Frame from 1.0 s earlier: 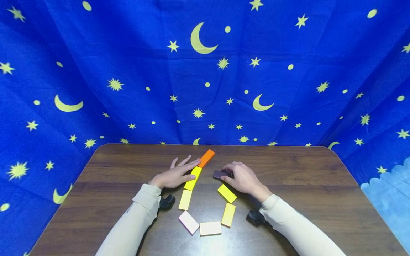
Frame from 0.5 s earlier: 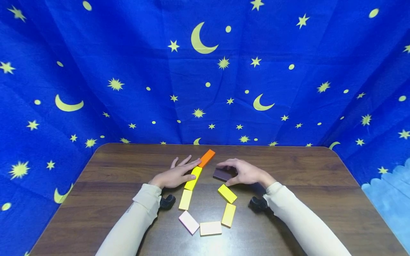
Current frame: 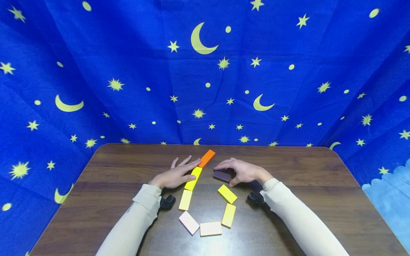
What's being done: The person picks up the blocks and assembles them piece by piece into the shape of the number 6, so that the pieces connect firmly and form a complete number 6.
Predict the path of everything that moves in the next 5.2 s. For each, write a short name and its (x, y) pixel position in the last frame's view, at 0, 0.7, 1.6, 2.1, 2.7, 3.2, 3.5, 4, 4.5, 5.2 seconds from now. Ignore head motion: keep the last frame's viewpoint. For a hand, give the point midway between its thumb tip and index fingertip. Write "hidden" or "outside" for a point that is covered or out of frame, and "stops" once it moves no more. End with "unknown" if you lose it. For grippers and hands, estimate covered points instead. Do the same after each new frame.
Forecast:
dark brown block: (222, 176) (221, 175) (220, 175) (221, 174) (217, 174) (211, 177) (209, 180) (208, 181) stops
right hand: (220, 178) (221, 177) (217, 177) (218, 176) (214, 175) (208, 179) (206, 181) stops

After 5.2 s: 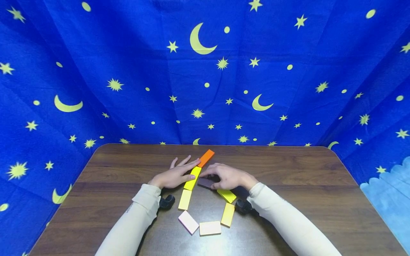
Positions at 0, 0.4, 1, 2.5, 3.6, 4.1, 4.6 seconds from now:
right hand: (204, 181) (204, 183) (202, 184) (220, 193) (226, 210) (224, 212) (224, 212)

